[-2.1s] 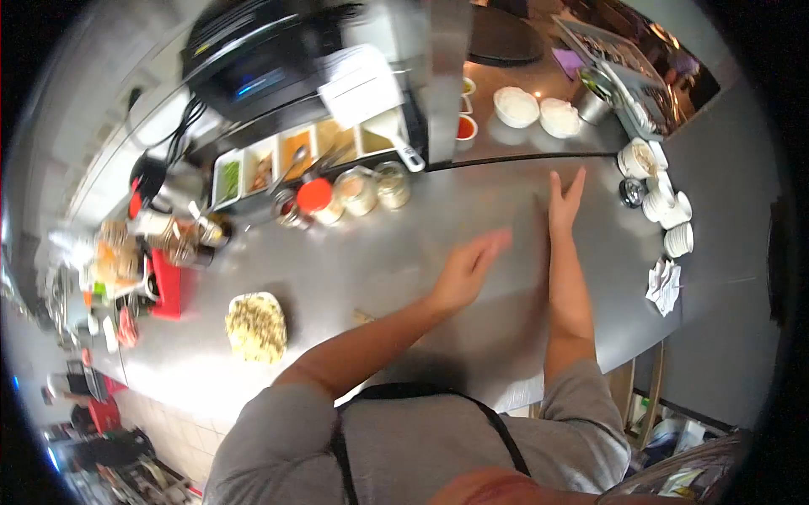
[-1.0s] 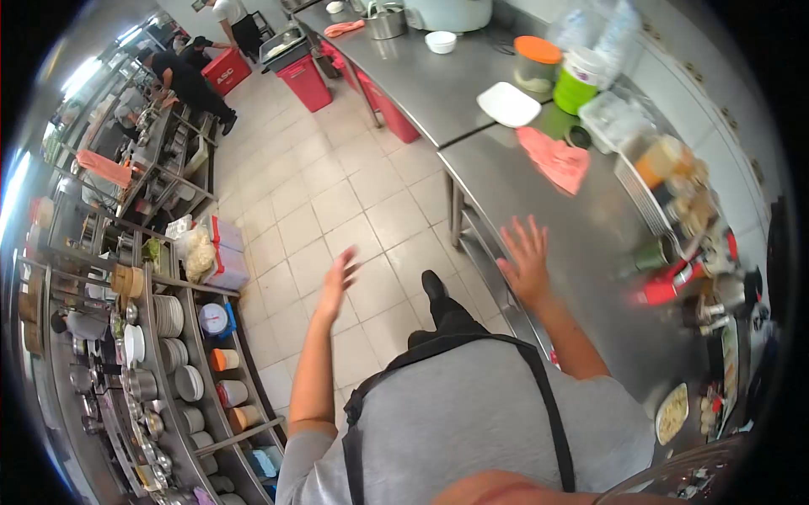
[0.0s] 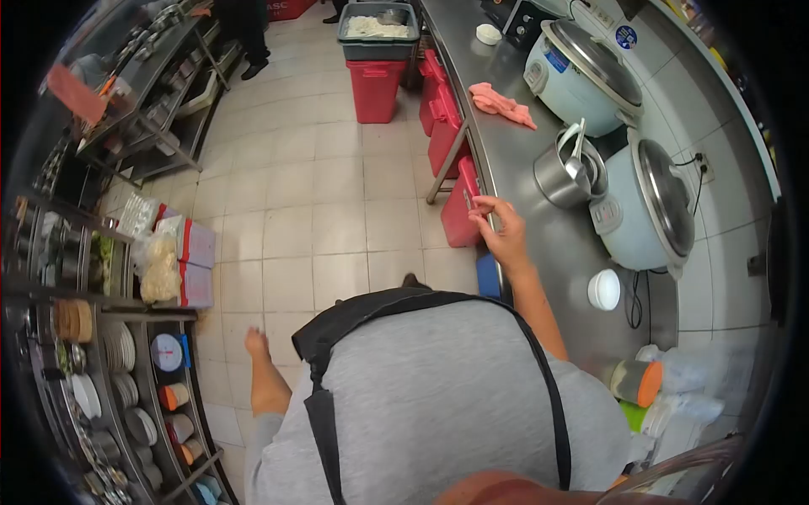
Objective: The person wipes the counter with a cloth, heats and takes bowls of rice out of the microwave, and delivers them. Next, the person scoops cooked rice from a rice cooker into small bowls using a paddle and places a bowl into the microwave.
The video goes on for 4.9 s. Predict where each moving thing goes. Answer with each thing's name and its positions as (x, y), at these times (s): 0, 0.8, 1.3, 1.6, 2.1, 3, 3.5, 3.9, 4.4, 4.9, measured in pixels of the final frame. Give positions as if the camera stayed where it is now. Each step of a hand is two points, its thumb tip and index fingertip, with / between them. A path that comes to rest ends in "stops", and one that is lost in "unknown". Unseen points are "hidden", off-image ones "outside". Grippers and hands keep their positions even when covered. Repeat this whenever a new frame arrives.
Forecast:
small white bowl filled with rice: (488, 34) (488, 34) (489, 34) (478, 44) (482, 233) outside outside outside outside outside
pink cleaning cloth: (576, 470) (576, 470) (576, 470) (576, 470) (576, 470) (576, 470) (571, 474) outside stops
left hand: (252, 325)/(255, 321) (294, 210)/(294, 222) (287, 168)/(281, 171) (288, 161)/(284, 162) (333, 151)/(336, 147) outside (553, 497)/(569, 492) outside stops
right hand: (475, 220)/(477, 199) (465, 34)/(497, 25) (477, 34)/(507, 32) (463, 43)/(501, 46) (456, 220)/(525, 247) outside outside outside outside outside

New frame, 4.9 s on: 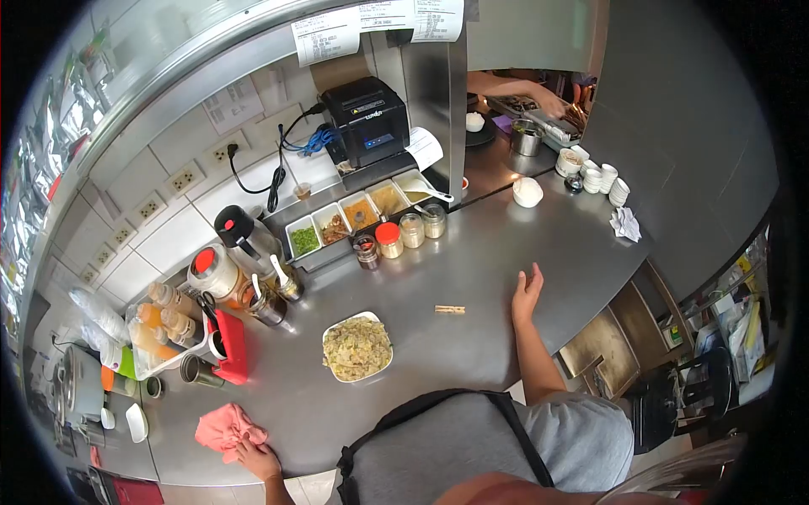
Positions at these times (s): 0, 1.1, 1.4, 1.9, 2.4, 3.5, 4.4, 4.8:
pink cleaning cloth: (227, 429) (229, 431) (252, 440) (309, 446) (302, 447) stops
white paper order ticket: (437, 20) (490, 235) (580, 233) (625, 224) (639, 214) hidden hidden hidden
left hand: (258, 447)/(244, 435) (258, 446)/(244, 436) (279, 440)/(263, 435) (324, 434)/(308, 435) (342, 433)/(321, 433) (344, 434)/(323, 432) (344, 434)/(322, 436) (348, 431)/(321, 428)
right hand: (522, 272)/(533, 265) (501, 248)/(498, 234) (583, 245)/(577, 225) (625, 230)/(630, 228) (530, 198)/(525, 197) (424, 57)/(416, 20) (386, 64)/(361, 31) (303, 153)/(261, 131)

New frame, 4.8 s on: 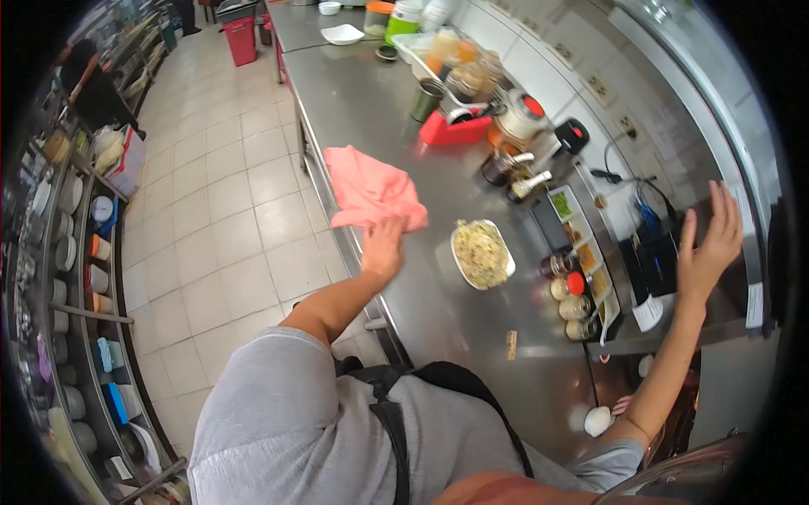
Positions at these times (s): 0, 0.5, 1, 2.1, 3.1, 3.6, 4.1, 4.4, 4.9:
pink cleaning cloth: (373, 192) (369, 179) hidden (349, 57) stops
empty small white bowl: (329, 8) (329, 8) (329, 8) (329, 8) (341, 7) (264, 36) outside outside outside
steel rice cooker lid: outside outside outside outside outside outside (293, 21) (295, 12) (302, 13)
left hand: (398, 242)/(403, 215) (226, 277)/(228, 279) (235, 163)/(241, 144) (196, 106)/(193, 112) outside outside (285, 9)/(289, 9) (294, 1)/outside outside
right hand: (698, 208)/(714, 181) (363, 203)/(351, 180) (329, 97)/(333, 83) outside (337, 10)/(342, 10) (262, 33)/(269, 42) outside outside outside

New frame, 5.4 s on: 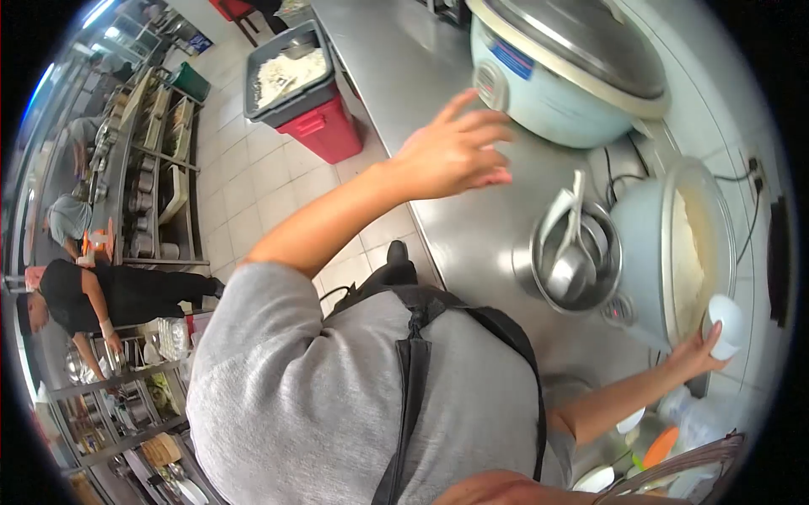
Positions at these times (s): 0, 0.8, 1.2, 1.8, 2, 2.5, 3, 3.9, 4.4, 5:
empty small white bowl: (723, 327) hidden hidden hidden (737, 325) (753, 320) hidden hidden hidden hidden
white plastic rice paddle: hidden (285, 85) (273, 75) (272, 15) outside (718, 213) (695, 192) (694, 201) (685, 209) (681, 221)
left hand: (489, 173)/(503, 163) (277, 95)/(277, 99) (268, 84)/(266, 80) (266, 31)/(264, 28) outside (721, 203)/(726, 202) (696, 193)/(699, 187) (695, 203)/(699, 190) (683, 212)/(691, 198) (679, 229)/(684, 210)

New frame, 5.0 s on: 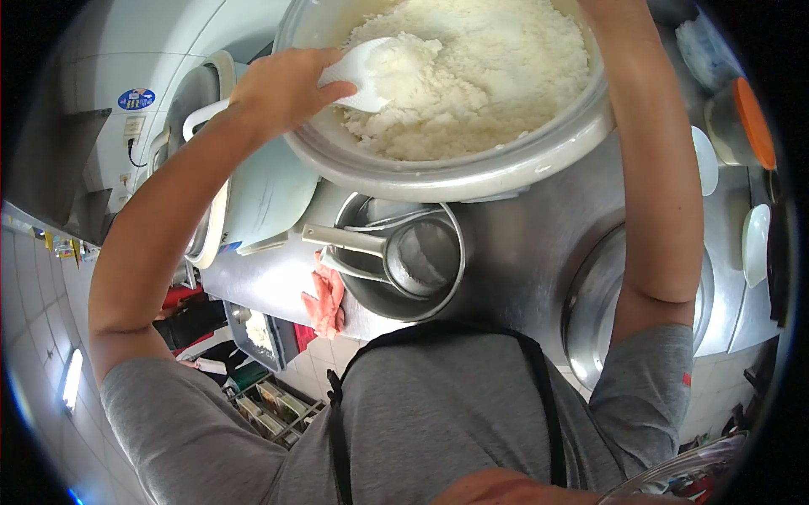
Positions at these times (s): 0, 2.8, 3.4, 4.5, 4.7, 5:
white plastic rice paddle: (345, 76) (443, 79) outside (486, 25) (489, 34) (475, 47)
left hand: (351, 87)/(334, 63) (426, 98)/(414, 52) (457, 3)/outside (495, 34)/(473, 30) (493, 39)/(469, 32) (495, 57)/(473, 57)

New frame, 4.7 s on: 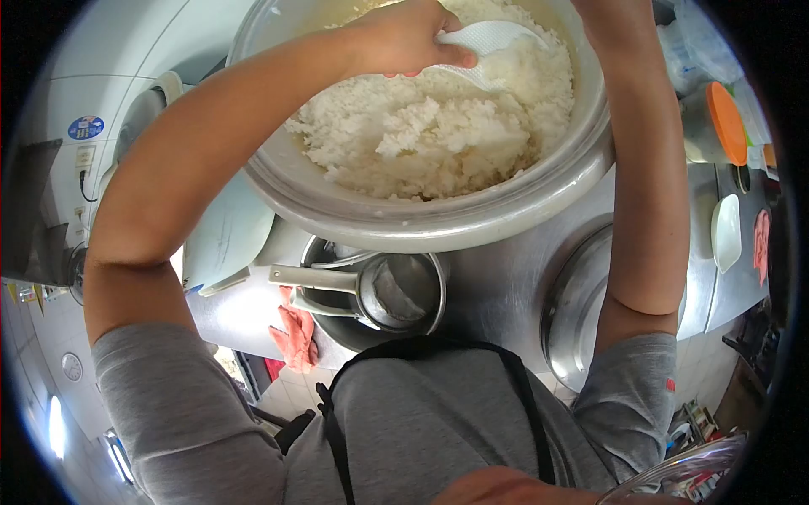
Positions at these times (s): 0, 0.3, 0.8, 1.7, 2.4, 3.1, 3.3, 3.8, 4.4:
white plastic rice paddle: (468, 50) (456, 67) (453, 99) (323, 65) (349, 68) (384, 86) (385, 101) (379, 108) (148, 22)
left hand: (474, 57)/(444, 48) (479, 79)/(451, 77) (361, 85)/(422, 69) (312, 63)/(296, 47) (340, 69)/(321, 50) (377, 99)/(364, 81) (389, 113)/(377, 96) (382, 113)/(381, 107) (139, 13)/(145, 18)

